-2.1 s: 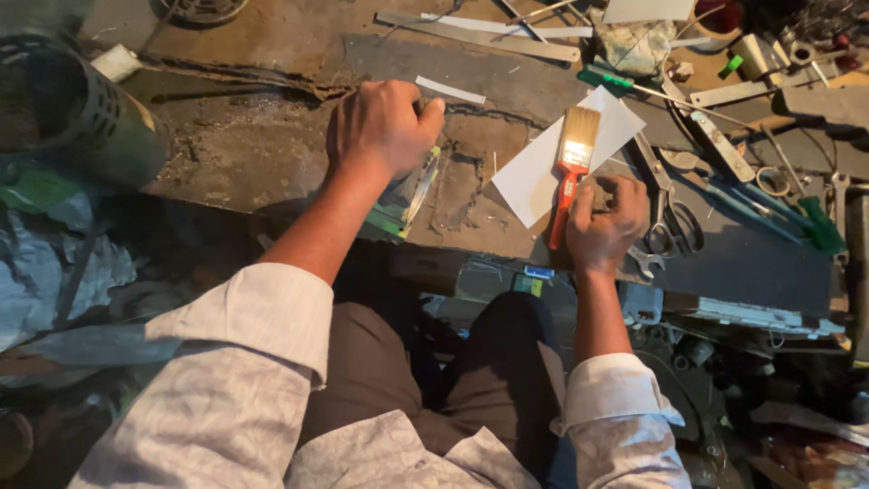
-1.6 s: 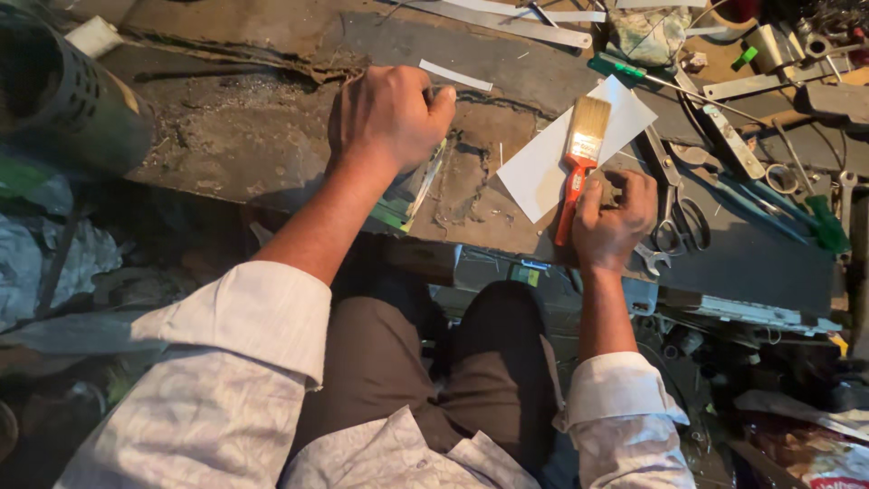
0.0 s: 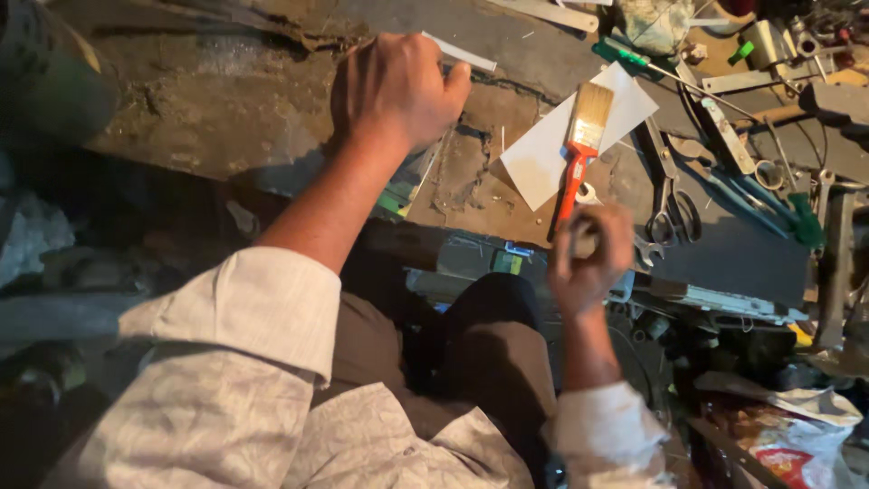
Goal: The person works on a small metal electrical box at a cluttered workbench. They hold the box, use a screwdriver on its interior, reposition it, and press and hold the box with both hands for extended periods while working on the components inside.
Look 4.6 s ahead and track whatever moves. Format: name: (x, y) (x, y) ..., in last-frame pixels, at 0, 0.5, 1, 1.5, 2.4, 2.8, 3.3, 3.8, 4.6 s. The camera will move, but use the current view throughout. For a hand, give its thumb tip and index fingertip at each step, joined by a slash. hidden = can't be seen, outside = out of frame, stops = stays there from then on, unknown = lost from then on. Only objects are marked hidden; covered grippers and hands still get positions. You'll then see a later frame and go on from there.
green metal finned motor housing: (401, 163) (402, 165) (405, 165) (406, 167) (405, 164) (406, 165) (407, 153) (406, 141) (411, 157)
long screwdriver with bright green handle: (668, 75) (668, 75) (668, 75) (668, 75) (668, 75) (687, 69) (626, 274) (491, 345) (486, 301)
left hand: (463, 67)/(431, 77) (461, 64)/(429, 72) (462, 61)/(426, 67) (465, 62)/(431, 69) (462, 74)/(433, 86) (462, 69)/(435, 80) (468, 54)/(440, 52) (440, 112)/(401, 36) (465, 131)/(428, 67)
right hand: (569, 226)/(576, 217) (486, 270)/(498, 259) (493, 252)/(498, 252) (480, 284)/(488, 271) (674, 81)/(680, 50) (695, 53)/(692, 66) (576, 267)/(570, 270) (472, 338)/(467, 325) (471, 287)/(470, 272)

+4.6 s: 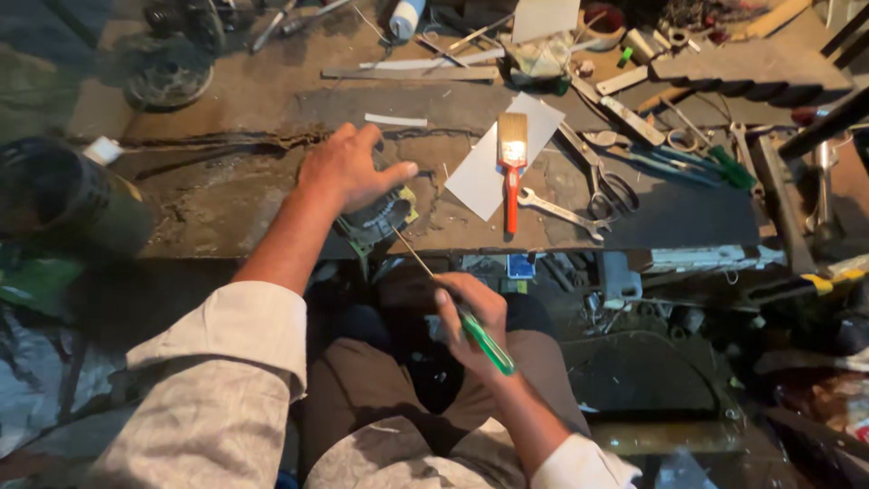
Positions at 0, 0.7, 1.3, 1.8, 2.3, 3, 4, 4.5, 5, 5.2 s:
long screwdriver with bright green handle: (454, 299) (437, 286) (429, 289) (436, 282) (425, 286) (425, 290) (450, 274) (441, 276) (436, 287) (435, 278)
right hand: (441, 292)/(438, 281) (422, 276)/(420, 265) (424, 296)/(414, 269) (423, 280)/(412, 261) (415, 278)/(399, 256) (412, 282)/(400, 263) (437, 268)/(430, 255) (424, 266)/(421, 254) (423, 279)/(417, 265) (421, 271)/(418, 257)

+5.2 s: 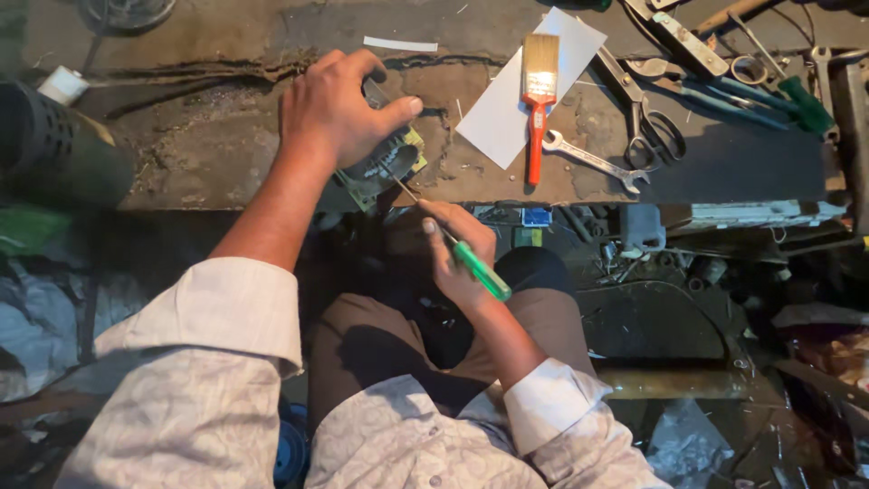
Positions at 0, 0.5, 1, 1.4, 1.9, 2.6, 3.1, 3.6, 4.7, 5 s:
long screwdriver with bright green handle: (447, 234) (463, 245) (459, 241) (458, 242) (451, 236) (452, 228) (458, 235) (478, 246) (455, 251) (457, 252)
right hand: (431, 221)/(428, 205) (445, 233)/(439, 218) (441, 227)/(434, 213) (439, 229)/(433, 216) (435, 225)/(427, 211) (437, 218)/(430, 205) (439, 224)/(432, 213) (458, 231)/(450, 219) (438, 235)/(428, 225) (437, 236)/(425, 229)

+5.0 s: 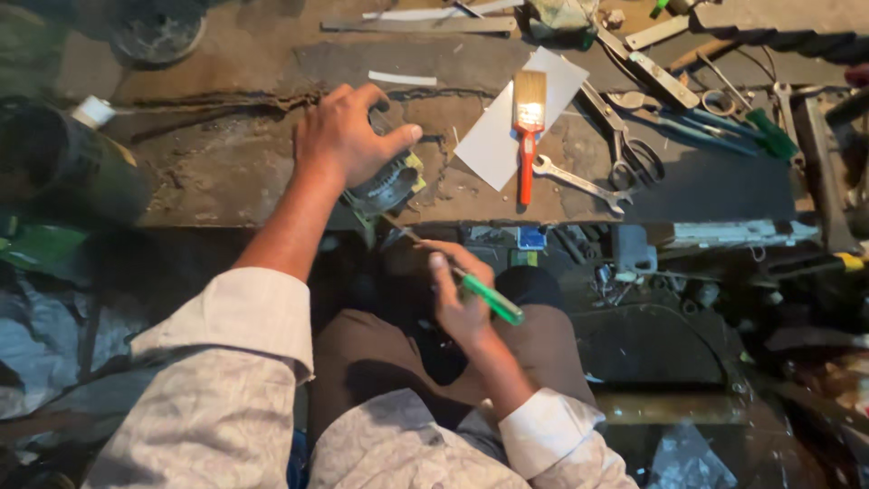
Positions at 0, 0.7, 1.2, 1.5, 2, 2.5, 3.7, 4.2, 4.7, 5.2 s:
green metal finned motor housing: (382, 177) (384, 177) (384, 176) (385, 175) (383, 176) (384, 176) (382, 161) (387, 164) (394, 165) (397, 169)
long screwdriver with bright green handle: (454, 269) (454, 269) (460, 264) (454, 268) (452, 279) (482, 280) (480, 272) (484, 271) (479, 271) (477, 273)
left hand: (414, 137)/(380, 108) (417, 135)/(381, 104) (418, 136)/(383, 106) (420, 134)/(383, 103) (420, 134)/(383, 99) (420, 136)/(387, 102) (399, 249)/(412, 194) (339, 103)/(318, 89) (381, 136)/(368, 100) (378, 142)/(369, 103)
right hand: (435, 254)/(423, 247) (438, 254)/(432, 242) (443, 253)/(436, 240) (437, 255)/(429, 243) (432, 258)/(427, 244) (463, 267)/(453, 258) (470, 255)/(457, 268) (471, 256)/(460, 269) (470, 265)/(458, 271) (471, 267)/(460, 270)

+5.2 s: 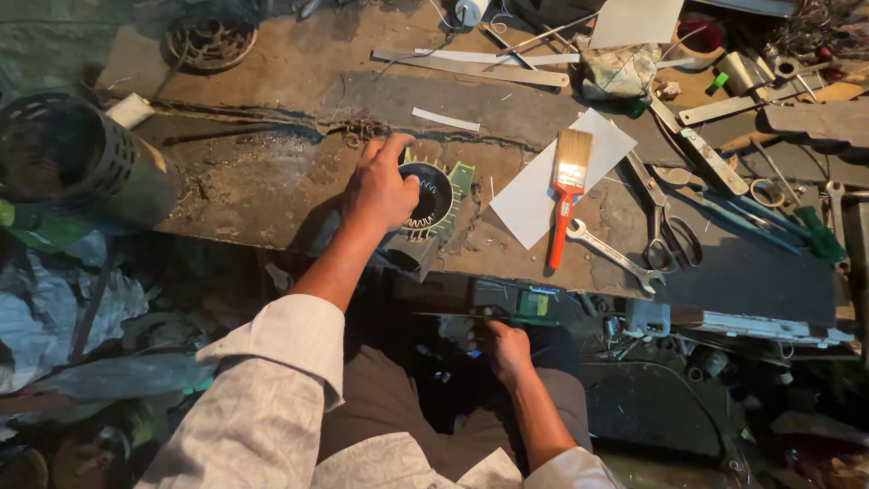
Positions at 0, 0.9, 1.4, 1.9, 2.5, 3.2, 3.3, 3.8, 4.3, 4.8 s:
green metal finned motor housing: (426, 208) (428, 208) (429, 207) (430, 206) (430, 206) (431, 206) (432, 206) (421, 199) (399, 182) (397, 187)
long screwdriver with bright green handle: (489, 318) (486, 318) (488, 317) (487, 317) (487, 317) (487, 318) (488, 318) (522, 325) (564, 357) (559, 175)
left hand: (411, 178)/(408, 139) (430, 178)/(408, 140) (430, 180)/(410, 139) (429, 178)/(408, 139) (411, 171)/(407, 137) (404, 171)/(408, 138) (407, 173)/(406, 137) (434, 250)/(363, 182) (375, 184)/(408, 129) (404, 163)/(349, 78)
right hand: (484, 311)/(472, 312) (484, 311)/(474, 313) (484, 311)/(473, 313) (484, 310)/(472, 313) (482, 310)/(471, 313) (483, 310)/(469, 312) (483, 309)/(472, 311) (511, 311)/(499, 313) (542, 335)/(526, 333) (540, 172)/(565, 176)

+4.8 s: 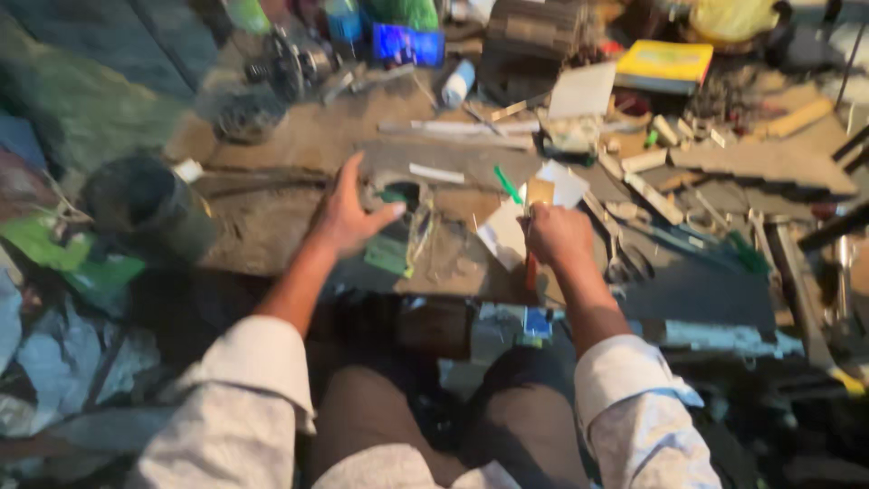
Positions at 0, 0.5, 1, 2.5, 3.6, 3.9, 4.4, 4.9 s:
green metal finned motor housing: (396, 227) (410, 223) (414, 221) (418, 229) stops
long screwdriver with bright green handle: (527, 213) (535, 237) stops
left hand: (402, 207)/(360, 145) (423, 216)/(402, 215) (411, 253)/(391, 240) (412, 264)/(392, 235) stops
right hand: (515, 216)/(537, 219) (434, 233)/(434, 224) (427, 265)/(433, 249) (420, 275)/(427, 250) stops

